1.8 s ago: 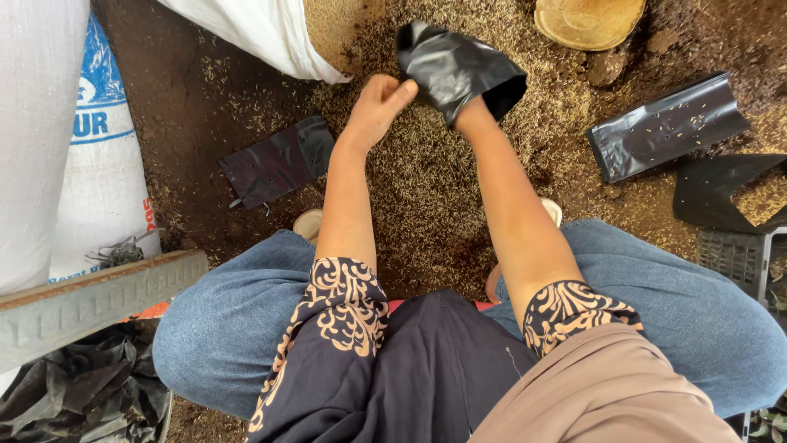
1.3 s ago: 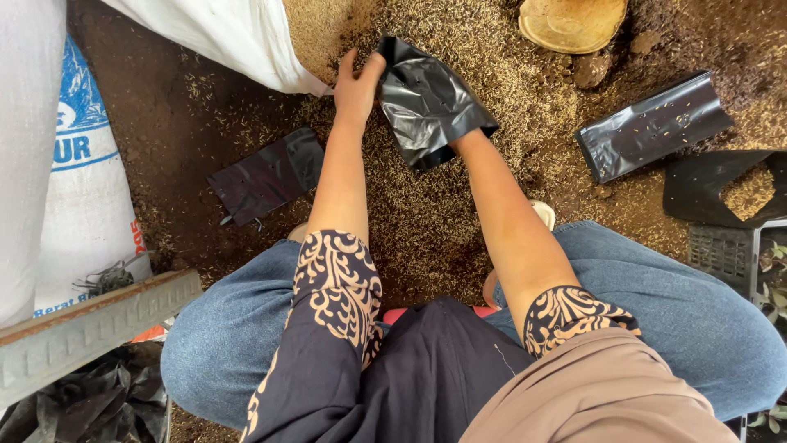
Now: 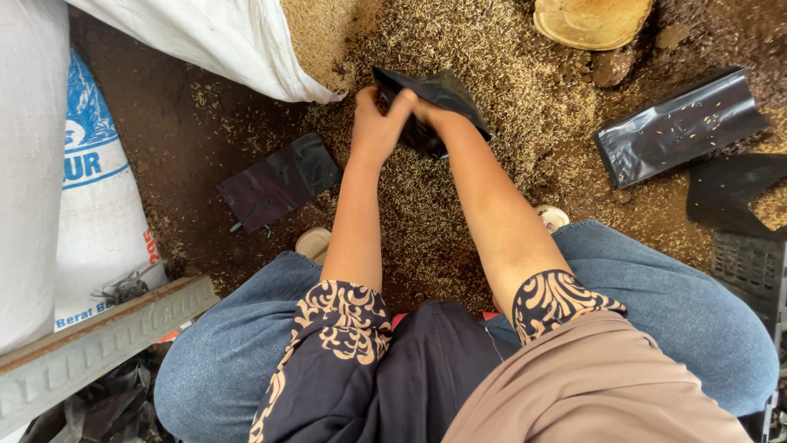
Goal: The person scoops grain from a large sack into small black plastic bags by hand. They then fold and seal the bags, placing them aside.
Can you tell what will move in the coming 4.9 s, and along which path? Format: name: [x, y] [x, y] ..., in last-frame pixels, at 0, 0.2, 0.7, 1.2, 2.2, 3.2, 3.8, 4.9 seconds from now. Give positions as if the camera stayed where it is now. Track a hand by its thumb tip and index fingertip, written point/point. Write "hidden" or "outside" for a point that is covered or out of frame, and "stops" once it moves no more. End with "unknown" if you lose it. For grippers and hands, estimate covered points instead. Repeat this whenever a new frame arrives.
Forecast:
black plastic bag: [433, 108] [447, 110] [447, 115] [447, 96] [437, 122] stops
left hand: [397, 100]/[376, 95] [406, 104]/[382, 77] [408, 84]/[372, 59] [409, 68]/[403, 57] [370, 97]/[369, 86] [358, 138]/[354, 126] [396, 54]/[421, 33] [402, 175]/[406, 174]
right hand: [406, 93]/[404, 100] [419, 102]/[413, 104] [531, 65]/[543, 64] [496, 96]/[514, 107] [519, 75]/[513, 70] [400, 120]/[391, 114] [492, 31]/[474, 11] [421, 174]/[417, 168]

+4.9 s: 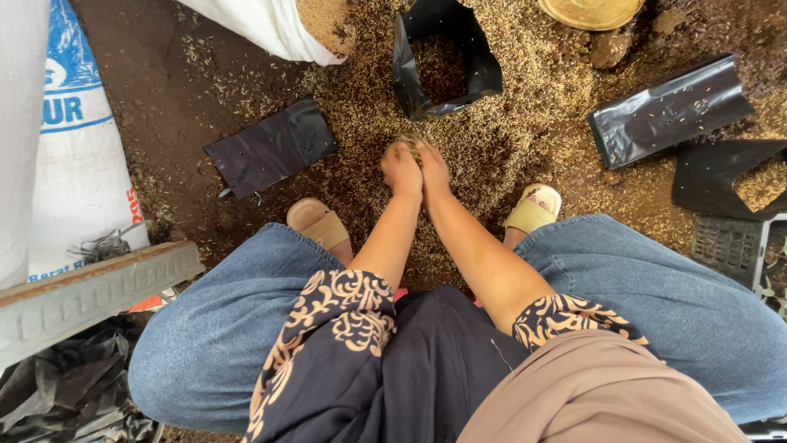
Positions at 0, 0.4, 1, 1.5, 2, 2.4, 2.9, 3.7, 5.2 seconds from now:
black plastic bag: [443, 59] [443, 59] [423, 44] [450, 43] [449, 59] [462, 61] [462, 75] [472, 69] [460, 59]
left hand: [401, 143]/[405, 144] [414, 30]/[418, 8] [429, 61]/[398, 42] [464, 62]/[457, 56] [499, 94]/[497, 88] [419, 111]/[424, 111] [415, 75]/[415, 73] [453, 86]/[448, 90] [417, 133]/[402, 129]
right hand: [421, 144]/[417, 138] [451, 29]/[448, 9] [450, 62]/[430, 55] [479, 74]/[475, 66] [452, 79]/[448, 70] [459, 79]/[454, 71] [452, 95]/[444, 88] [450, 92]/[445, 92] [451, 131]/[449, 136]

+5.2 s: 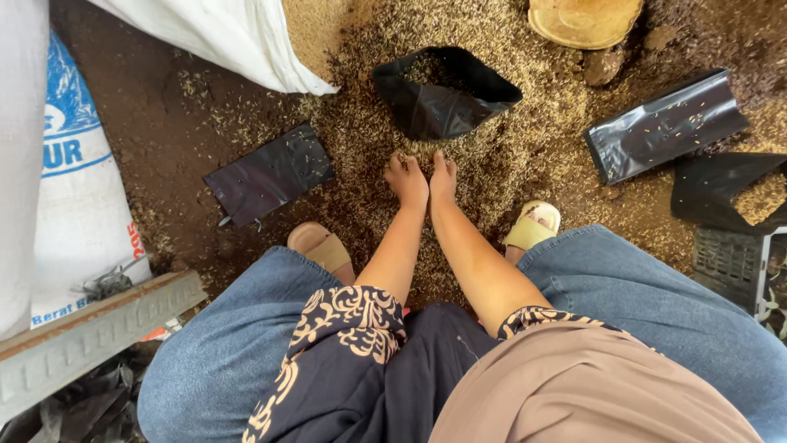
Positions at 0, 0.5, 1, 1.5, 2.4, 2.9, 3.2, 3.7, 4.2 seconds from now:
black plastic bag: [443, 94] [443, 94] [448, 82] [451, 70] [451, 85] [454, 107] [466, 97] [460, 109] [465, 108]
left hand: [408, 154]/[394, 150] [375, 81]/[374, 62] [432, 79]/[437, 64] [440, 68]/[436, 58] [423, 65]/[409, 46] [415, 98]/[401, 92] [433, 78]/[428, 65] [468, 133]/[471, 130] [475, 115]/[474, 114]
right hand: [442, 151]/[439, 155] [460, 109]/[425, 93] [544, 54]/[508, 49] [531, 52]/[497, 35] [505, 60]/[517, 47] [511, 73]/[518, 61] [448, 124]/[435, 105] [471, 150]/[470, 141] [473, 114]/[468, 98]

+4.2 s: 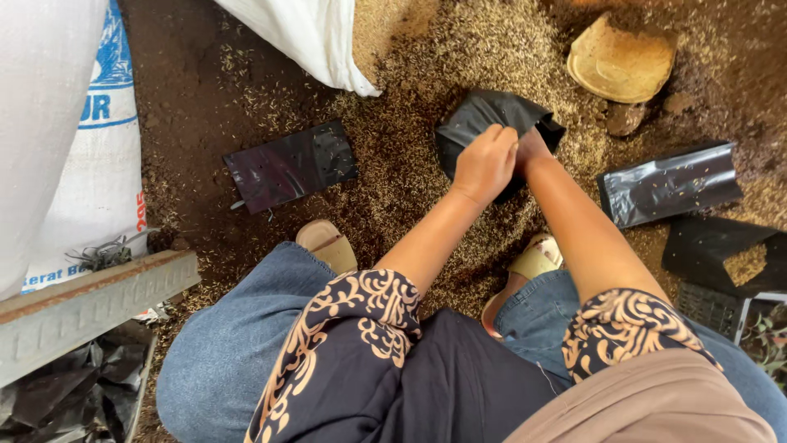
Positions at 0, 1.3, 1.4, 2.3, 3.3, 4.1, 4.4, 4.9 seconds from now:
left hand: [512, 144]/[511, 143] [483, 92]/[474, 90] [477, 92]/[468, 94] [432, 178]/[411, 171] [404, 152]/[389, 139] [423, 187]/[405, 190] [436, 142]/[430, 133] [487, 92]/[479, 74]
right hand: [494, 143]/[492, 127] [517, 139]/[541, 132] [522, 142]/[534, 134] [457, 181]/[463, 177] [558, 135]/[551, 131] [433, 186]/[443, 185] [458, 144]/[455, 129] [543, 89]/[532, 79]

